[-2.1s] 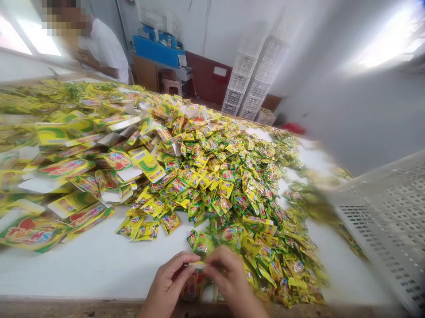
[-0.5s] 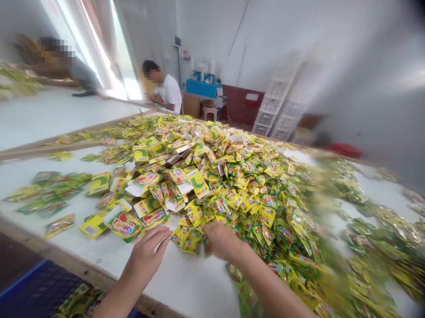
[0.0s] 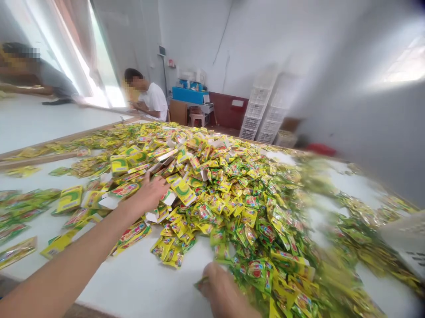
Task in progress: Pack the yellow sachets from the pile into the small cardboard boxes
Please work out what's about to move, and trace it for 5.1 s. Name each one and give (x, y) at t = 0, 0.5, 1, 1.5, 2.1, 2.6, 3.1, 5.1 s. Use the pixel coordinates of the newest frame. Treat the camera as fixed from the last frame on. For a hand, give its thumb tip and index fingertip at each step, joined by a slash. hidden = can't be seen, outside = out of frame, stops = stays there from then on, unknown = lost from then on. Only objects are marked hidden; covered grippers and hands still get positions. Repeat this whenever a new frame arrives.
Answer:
small yellow-green cardboard box: (158, 184) (209, 261) (214, 300) (217, 315) (220, 316) (216, 313) (217, 316) hidden
yellow-green sachet bunch: (205, 284) (226, 249) (218, 272) (220, 285) hidden hidden hidden hidden
left hand: (156, 193)/(164, 191) (211, 266)/(211, 254) (224, 289)/(219, 285) (226, 300)/(223, 291) (216, 286)/(223, 288) (214, 287)/(218, 280) (220, 294)/(225, 291) unknown
right hand: (209, 283)/(206, 279) (225, 250)/(221, 243) (222, 267)/(220, 268) (221, 281)/(220, 280) (227, 287)/(226, 283) (222, 285)/(220, 284) (224, 291)/(227, 294) (248, 237)/(251, 239)

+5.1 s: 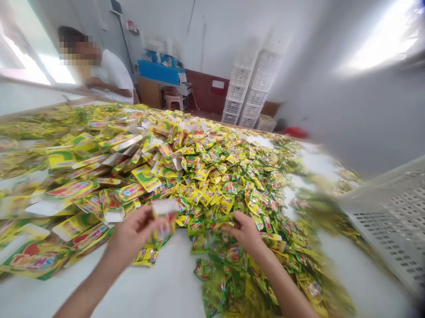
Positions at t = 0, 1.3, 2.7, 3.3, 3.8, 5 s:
yellow-green sachet bunch: (224, 226) (197, 263) (190, 282) hidden hidden hidden
right hand: (225, 226)/(229, 227) (195, 267)/(201, 273) (195, 279)/(193, 280) (200, 287)/(198, 291) (199, 285)/(191, 280) (191, 307)/(187, 301)

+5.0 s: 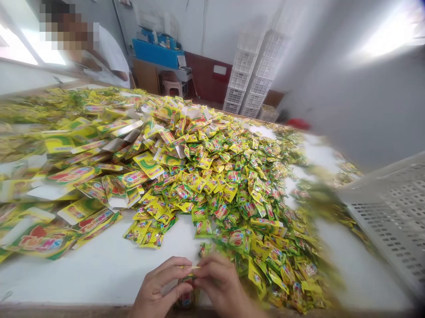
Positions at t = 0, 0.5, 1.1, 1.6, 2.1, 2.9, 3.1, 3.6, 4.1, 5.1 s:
small yellow-green cardboard box: hidden hidden hidden hidden hidden (162, 231) (182, 239) (194, 258) (189, 284) (191, 289)
yellow sachet bunch: hidden (227, 189) (206, 228) (197, 235) (191, 239) (209, 214) (201, 223) (199, 238) (192, 261) hidden
right hand: (197, 285)/(193, 280) (232, 194)/(226, 186) (207, 227)/(210, 222) (199, 232)/(205, 224) (191, 239)/(193, 233) (208, 220)/(210, 217) (197, 225)/(198, 220) (204, 239)/(198, 233) (200, 258)/(198, 254) (198, 266)/(199, 264)

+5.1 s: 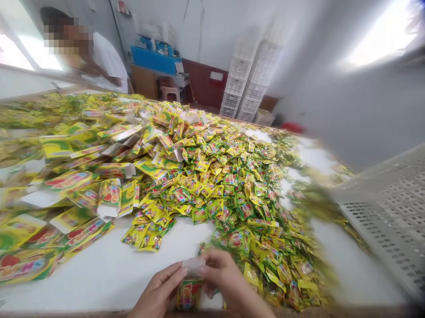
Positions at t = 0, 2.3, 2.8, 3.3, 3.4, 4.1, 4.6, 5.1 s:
small yellow-green cardboard box: (110, 196) (110, 196) (110, 196) (111, 200) (114, 202) (179, 243) (183, 251) (174, 284)
yellow-green sachet bunch: hidden hidden (131, 237) (173, 261) (177, 261) (193, 223) (188, 237) (173, 260)
right hand: (196, 266)/(198, 265) (202, 220)/(192, 214) (130, 243)/(133, 227) (173, 273)/(172, 259) (179, 276)/(178, 253) (193, 221)/(193, 213) (194, 239)/(187, 241) (177, 262)/(179, 263)

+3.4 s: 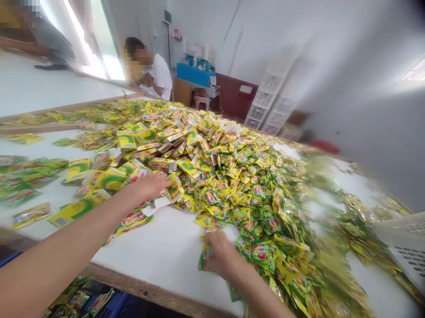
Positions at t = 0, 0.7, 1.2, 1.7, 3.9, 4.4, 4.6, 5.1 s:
small yellow-green cardboard box: (160, 190) (210, 238) (212, 247) (207, 273) hidden hidden hidden hidden
yellow-green sachet bunch: (205, 254) (228, 222) (222, 234) (208, 251) hidden hidden hidden hidden
yellow-green sachet bunch: hidden hidden hidden hidden hidden (216, 225) (223, 242) (212, 273)
left hand: (157, 195)/(168, 190) (211, 244)/(211, 232) (218, 250)/(212, 237) (214, 262)/(214, 256) unknown
right hand: (206, 269)/(206, 247) (228, 220)/(228, 212) (227, 236)/(221, 237) (211, 253)/(212, 255) (223, 227)/(225, 229) (220, 225)/(226, 224) (223, 239)/(226, 235) (216, 272)/(219, 261)

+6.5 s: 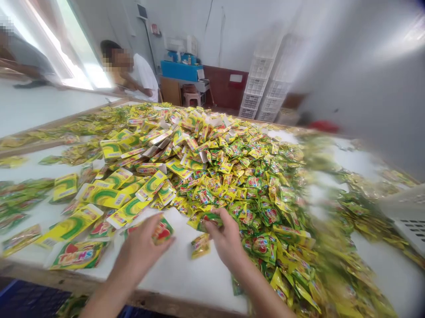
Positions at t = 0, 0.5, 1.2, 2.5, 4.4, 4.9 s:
small yellow-green cardboard box: (160, 231) (210, 245) (212, 283) (213, 285) hidden hidden
small yellow-green cardboard box: (121, 239) (121, 239) (121, 239) (121, 239) (121, 239) (189, 242)
yellow-green sachet bunch: (212, 220) (213, 234) hidden hidden hidden hidden
yellow-green sachet: hidden hidden hidden hidden (232, 222) (214, 243)
left hand: (169, 231)/(160, 216) (214, 252)/(211, 236) (209, 260)/(217, 253) (212, 272)/(217, 263) (103, 263)/(101, 253) (175, 258)/(200, 239)
right hand: (208, 223)/(209, 216) (221, 243)/(213, 230) (217, 262)/(219, 259) (216, 265)/(220, 268) (230, 222)/(232, 216) (214, 252)/(212, 240)

